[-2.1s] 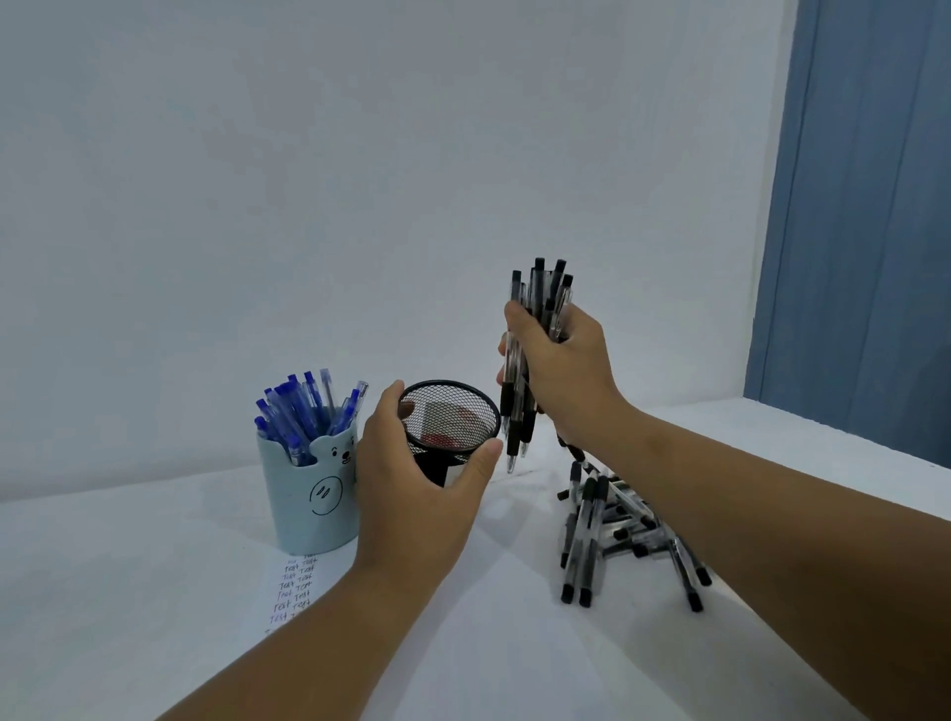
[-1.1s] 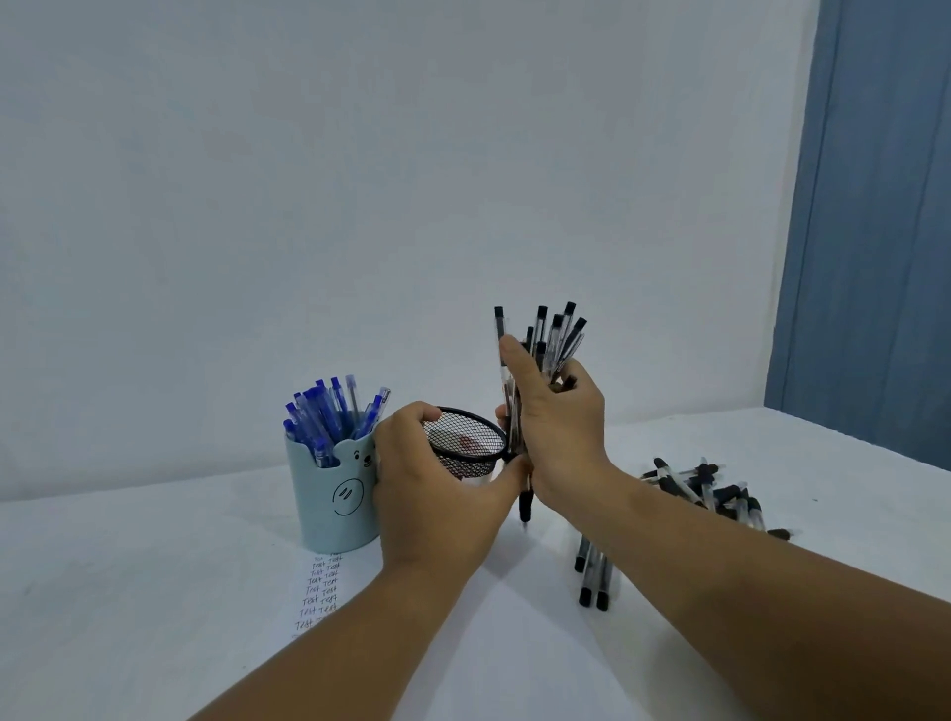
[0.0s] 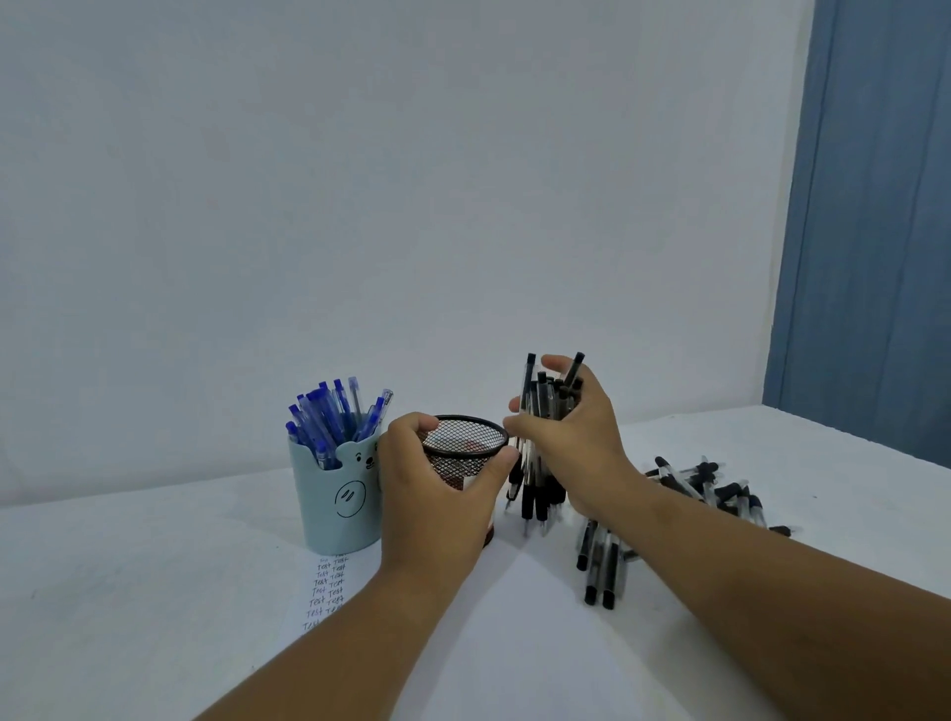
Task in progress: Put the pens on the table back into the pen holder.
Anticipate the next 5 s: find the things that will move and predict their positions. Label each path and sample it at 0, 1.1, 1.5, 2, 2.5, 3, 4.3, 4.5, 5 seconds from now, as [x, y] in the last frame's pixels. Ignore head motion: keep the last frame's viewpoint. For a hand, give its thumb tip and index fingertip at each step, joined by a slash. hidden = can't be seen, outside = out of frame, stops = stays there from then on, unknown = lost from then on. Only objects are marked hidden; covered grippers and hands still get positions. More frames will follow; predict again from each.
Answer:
black mesh pen holder: [462, 471] [479, 467] [515, 475] [521, 479] [517, 480] [511, 478] [476, 474] stops
bunch of black pens: [542, 439] [518, 419] [568, 442] [575, 444] [570, 444] [562, 438] hidden hidden hidden
bunch of black pens: hidden hidden hidden [691, 517] [678, 513] [685, 455] [520, 389] [536, 383] [534, 402]
left hand: [511, 455]/[443, 424] [548, 468]/[456, 391] [596, 500]/[511, 403] [599, 509]/[520, 413] [591, 504]/[511, 411] [583, 499]/[505, 413] [545, 462]/[453, 403] stops
right hand: [507, 424]/[538, 366] [490, 358]/[528, 322] [740, 464]/[657, 453] [754, 519]/[655, 494] [703, 526]/[656, 502] [674, 464]/[680, 459] [511, 365]/[493, 388] [517, 364]/[508, 375] [561, 342]/[520, 356]

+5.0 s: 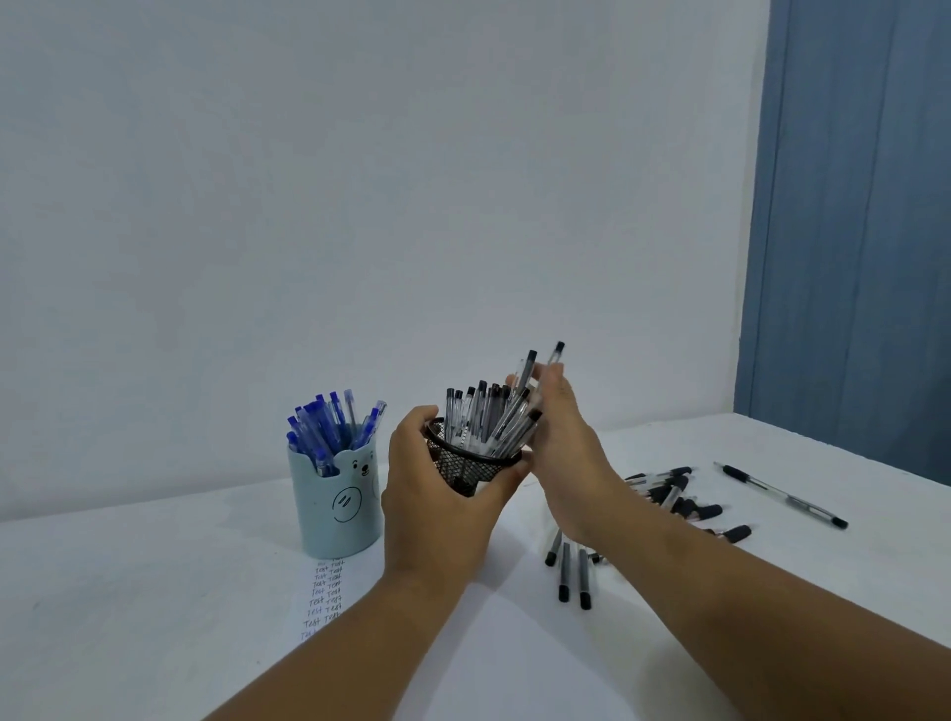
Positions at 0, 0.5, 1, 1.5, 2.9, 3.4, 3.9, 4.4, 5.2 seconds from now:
black mesh pen holder: [465, 476] [491, 482] [485, 472] [486, 475] [479, 478] [477, 478] [475, 478] [483, 478] [466, 476]
bunch of black pens: [517, 410] [535, 418] [525, 432] hidden hidden hidden hidden hidden hidden
bunch of black pens: hidden hidden hidden [661, 535] [668, 559] [668, 545] [657, 482] [640, 342] [514, 381]
left hand: [532, 469]/[446, 410] [557, 499]/[469, 398] [551, 494]/[452, 392] [554, 500]/[464, 401] [547, 495]/[463, 408] [545, 494]/[459, 408] [542, 492]/[458, 406] [551, 496]/[461, 403] [541, 483]/[443, 398]
right hand: [541, 356]/[504, 369] [480, 399]/[545, 342] [513, 384]/[517, 373] [751, 471]/[738, 462] [656, 569]/[663, 542] [689, 551]/[661, 544] [629, 461]/[637, 458] [605, 300]/[620, 285] [460, 333]/[542, 311]

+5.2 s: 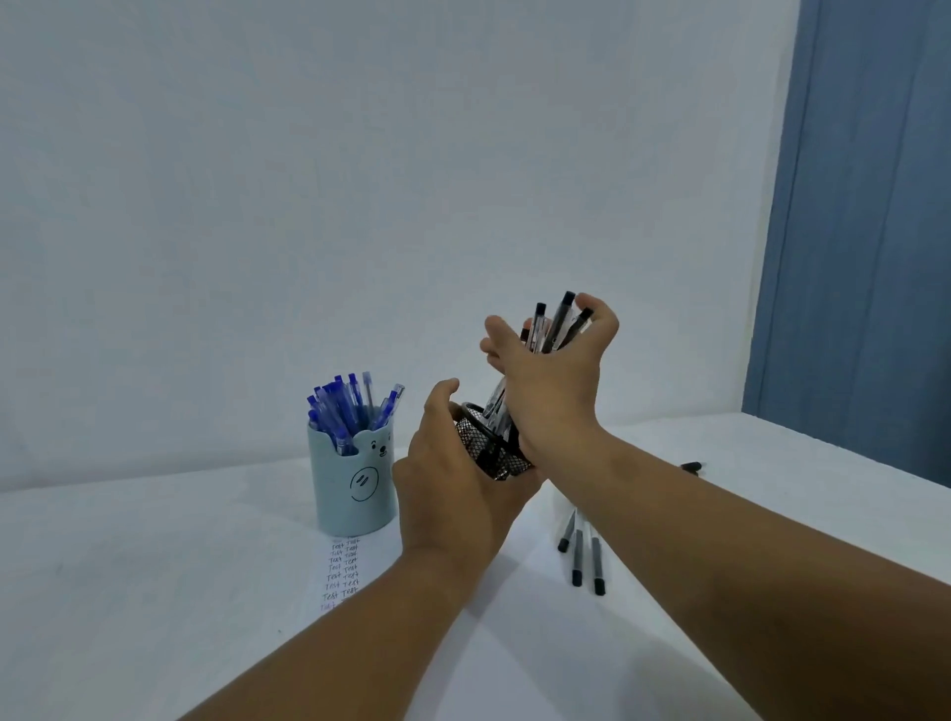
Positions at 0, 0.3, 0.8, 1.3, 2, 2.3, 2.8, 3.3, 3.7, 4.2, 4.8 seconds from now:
black mesh pen holder: [484, 459] [486, 459] [485, 460] [479, 461] [500, 490] [487, 485] [483, 487] [484, 487] [485, 488] [492, 489] [485, 482]
bunch of black pens: [532, 369] [551, 363] [554, 384] [535, 409] [512, 414] hidden hidden hidden hidden hidden hidden
bunch of black pens: [581, 546] [581, 546] [581, 546] [581, 546] [581, 546] [581, 546] [575, 531] [681, 376] [645, 465] [674, 343] [536, 356]
left hand: [559, 469]/[463, 382] [559, 469]/[462, 383] [558, 471]/[461, 381] [546, 464]/[451, 382] [555, 461]/[480, 406] [536, 452]/[470, 412] [523, 450]/[453, 409] [522, 448]/[453, 409] [525, 450]/[455, 408] [521, 460]/[467, 410] [538, 451]/[462, 401]
right hand: [484, 318]/[565, 299] [537, 273]/[593, 290] [609, 300]/[589, 301] [554, 342]/[559, 321] [482, 385]/[487, 369] [585, 365]/[562, 354] [579, 519]/[550, 524] [666, 367]/[650, 359] [635, 476]/[606, 475] [644, 320]/[639, 325] [523, 350]/[524, 341]

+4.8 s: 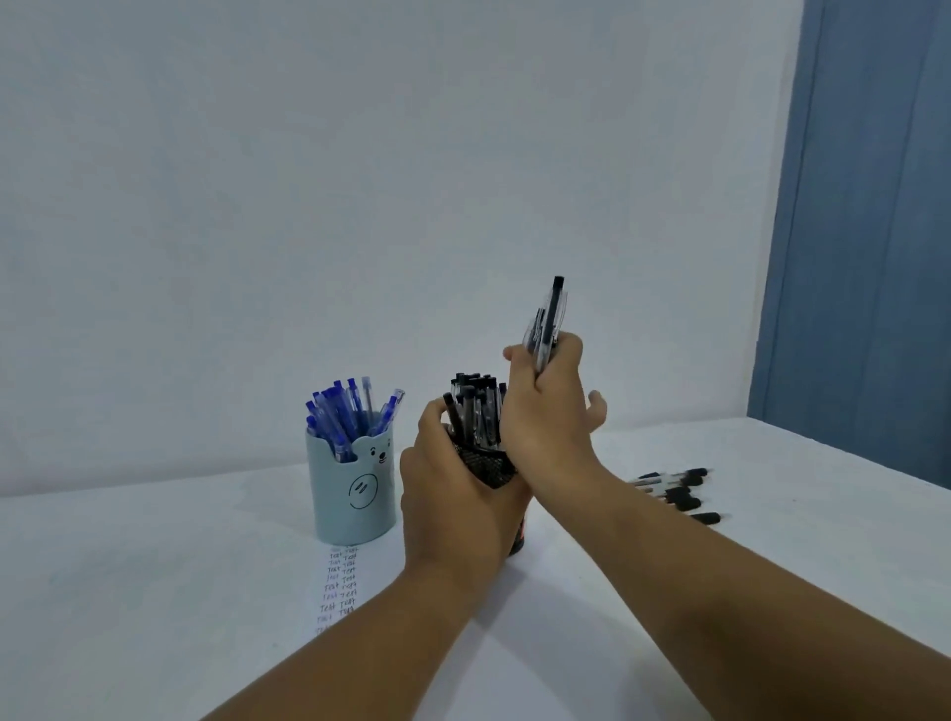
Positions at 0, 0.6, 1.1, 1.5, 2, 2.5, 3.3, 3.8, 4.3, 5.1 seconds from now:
black mesh pen holder: [487, 491] [495, 494] [514, 502] [522, 508] [528, 508] [531, 511] [530, 509] [543, 512] [544, 512] [527, 512]
bunch of black pens: [539, 361] [527, 399] [541, 393] hidden hidden hidden hidden hidden hidden hidden
bunch of black pens: [669, 488] [669, 488] [669, 488] [669, 488] [645, 500] [656, 508] [668, 448] [796, 370] [675, 434] [658, 376]
left hand: [542, 458]/[464, 407] [554, 459]/[460, 399] [579, 487]/[507, 403] [567, 435]/[499, 374] [562, 459]/[515, 408] [562, 477]/[506, 422] [562, 481]/[505, 417] [565, 462]/[475, 384] [575, 473]/[480, 384] [514, 440]/[486, 388]
right hand: [526, 355]/[527, 346] [537, 342]/[570, 333] [502, 375]/[521, 343] [522, 367]/[512, 330] [620, 532]/[605, 472] [607, 529]/[627, 506] [613, 456]/[631, 441] [770, 288]/[765, 334] [598, 411]/[629, 392] [612, 341]/[627, 335]

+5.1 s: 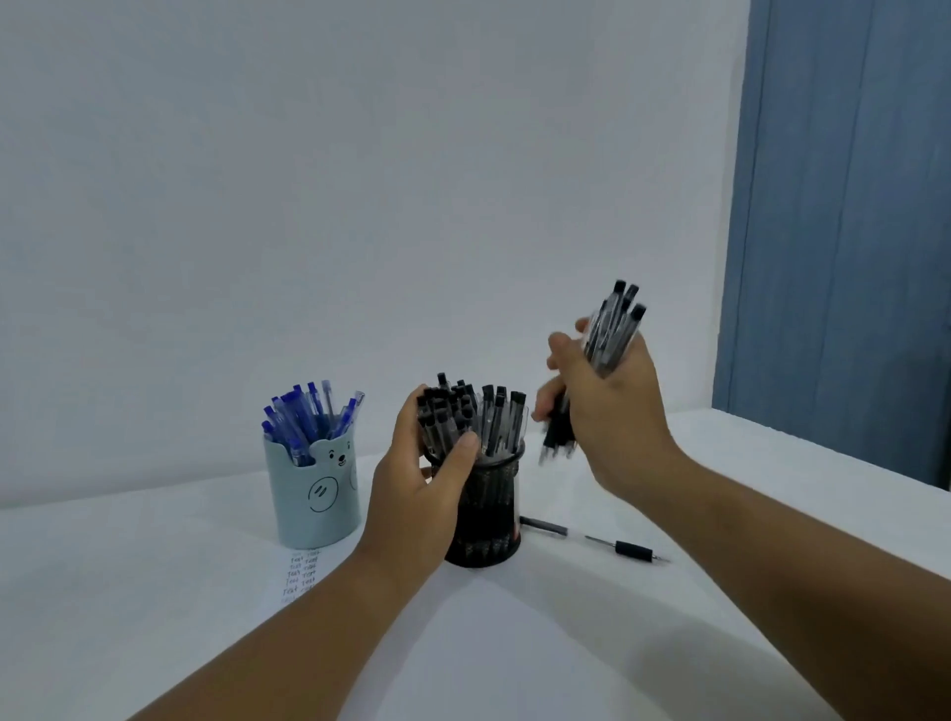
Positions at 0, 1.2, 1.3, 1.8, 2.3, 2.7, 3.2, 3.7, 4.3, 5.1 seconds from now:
black mesh pen holder: [478, 505] [470, 501] [470, 501] [470, 501] [470, 501] [470, 501] [470, 501] [470, 501] [466, 491] [428, 475]
bunch of black pens: [593, 369] [502, 391] [501, 391] [491, 396] [492, 415] [492, 415] hidden hidden hidden hidden
black pen: [588, 538] [588, 538] [588, 538] [588, 538] [588, 538] [570, 503] [540, 371] [492, 410] hidden hidden
left hand: [466, 436]/[439, 386] [475, 380]/[426, 330] [458, 367]/[420, 319] [439, 346]/[432, 310] [462, 354]/[469, 356] [479, 391]/[488, 374] [502, 404]/[514, 363] [481, 423]/[447, 341] [474, 453]/[432, 324] [361, 492]/[309, 440]
right hand: [556, 336]/[571, 330] [488, 327]/[502, 315] [486, 322]/[505, 301] [506, 308]/[479, 309] [536, 375]/[516, 367] [544, 488]/[533, 488] [543, 344]/[550, 298] [482, 379]/[471, 356] [451, 421]/[499, 356] [408, 464]/[470, 387]

